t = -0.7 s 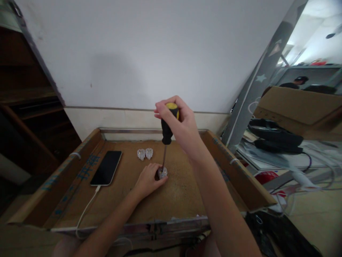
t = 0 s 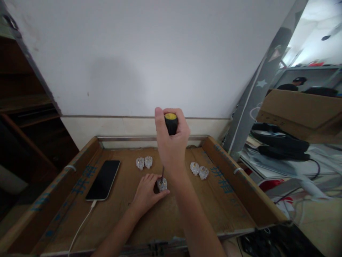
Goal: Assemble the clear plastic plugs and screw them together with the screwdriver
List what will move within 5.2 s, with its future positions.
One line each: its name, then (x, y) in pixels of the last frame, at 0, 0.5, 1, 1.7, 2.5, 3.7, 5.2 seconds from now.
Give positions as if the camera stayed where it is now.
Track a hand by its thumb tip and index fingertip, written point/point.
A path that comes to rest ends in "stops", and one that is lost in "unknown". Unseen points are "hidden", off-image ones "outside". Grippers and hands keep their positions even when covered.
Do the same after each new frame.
black and yellow screwdriver: (170, 128) (172, 144) (168, 143) (167, 154) (167, 155) (175, 154) (233, 175)
right hand: (157, 111)/(158, 118) (163, 114)/(166, 118) (155, 120)/(160, 129) (166, 127)/(165, 128) (157, 131)/(163, 130) (178, 120)/(171, 128) (249, 139)/(244, 157)

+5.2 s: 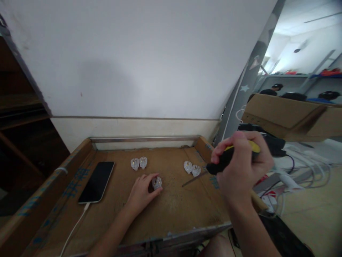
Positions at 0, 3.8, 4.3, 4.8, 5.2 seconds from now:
black and yellow screwdriver: (218, 166) (210, 171) (207, 171) (206, 169) (207, 166)
clear plastic plug: (157, 183) (153, 162) stops
right hand: (230, 134)/(227, 149) (230, 143)/(231, 153) (226, 143)/(227, 152) (222, 140)/(220, 150) (222, 142)/(221, 150)

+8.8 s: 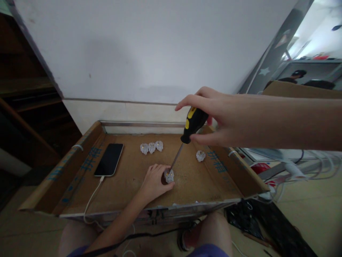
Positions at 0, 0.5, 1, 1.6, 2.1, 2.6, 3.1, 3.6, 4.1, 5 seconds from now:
black and yellow screwdriver: (188, 134) (188, 135) (186, 136) (186, 137) (187, 139) (186, 144) (182, 134) (189, 136) (192, 138) (181, 128)
right hand: (188, 134)/(177, 114) (189, 129)/(179, 116) (182, 127)/(178, 118) (193, 132)/(178, 123) (189, 134)/(180, 125) (188, 141)/(180, 126) (183, 127)/(176, 117) (201, 90)/(193, 107) (199, 94)/(195, 103) (183, 125)/(175, 112)

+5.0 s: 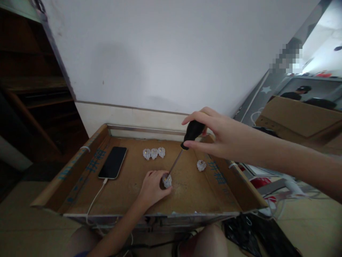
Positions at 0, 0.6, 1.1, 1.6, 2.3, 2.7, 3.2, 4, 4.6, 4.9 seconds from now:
black and yellow screwdriver: (187, 141) (191, 148) (198, 141) (232, 156) (195, 184) stops
clear plastic plug: (167, 181) (167, 181) (167, 182) (167, 180) (167, 180) (168, 175) (166, 172) (165, 176) stops
left hand: (169, 188)/(169, 175) (169, 187)/(169, 174) (168, 179)/(167, 169) (156, 172)/(158, 166) (155, 173)/(159, 171) (161, 186)/(161, 167) (163, 183)/(167, 163) (155, 165)/(157, 156) (156, 161)/(160, 159) (161, 164)/(164, 161)
right hand: (189, 140)/(183, 127) (201, 144)/(183, 138) (211, 136)/(193, 128) (250, 162)/(253, 153) (177, 188)/(177, 178) (167, 177)/(166, 170) (166, 171)/(166, 167) (166, 167)/(166, 160) (175, 160)/(174, 155) (166, 164)/(166, 159)

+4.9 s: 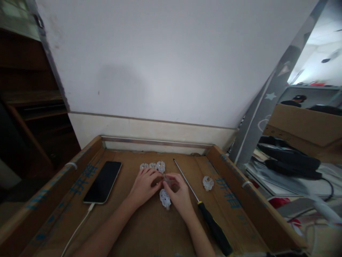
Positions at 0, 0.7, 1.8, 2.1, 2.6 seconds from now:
left hand: (160, 182)/(163, 178) (156, 178)/(157, 178) (151, 180)/(153, 181) (153, 179)/(155, 178) (154, 179)/(155, 180)
right hand: (165, 183)/(165, 175) (168, 176)/(169, 176) (171, 176)/(170, 173) (170, 175)/(169, 173) (163, 178)/(161, 176)

